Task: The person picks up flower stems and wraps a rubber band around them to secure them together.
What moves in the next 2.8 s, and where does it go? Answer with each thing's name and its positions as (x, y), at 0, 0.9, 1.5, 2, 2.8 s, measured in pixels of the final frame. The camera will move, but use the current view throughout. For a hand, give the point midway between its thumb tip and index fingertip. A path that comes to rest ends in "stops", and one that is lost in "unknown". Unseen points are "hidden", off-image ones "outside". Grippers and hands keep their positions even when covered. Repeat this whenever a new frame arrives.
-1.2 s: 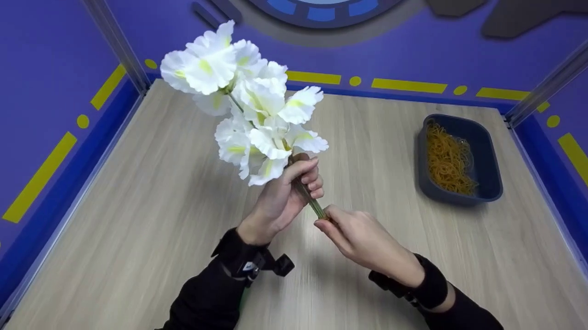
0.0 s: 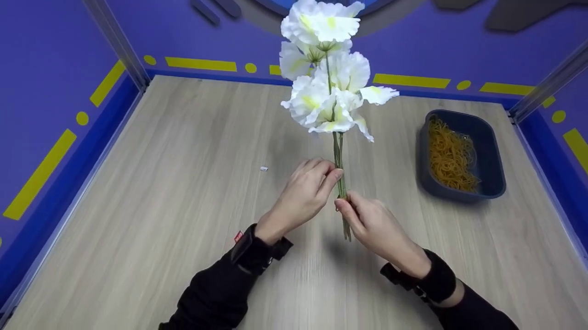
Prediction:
bunch of white artificial flowers: (334, 112) (372, 116) (365, 128) stops
left hand: (343, 178) (368, 164) (366, 173) (364, 178) (363, 177)
right hand: (344, 211) (367, 190) (366, 195) (366, 199) (369, 202)

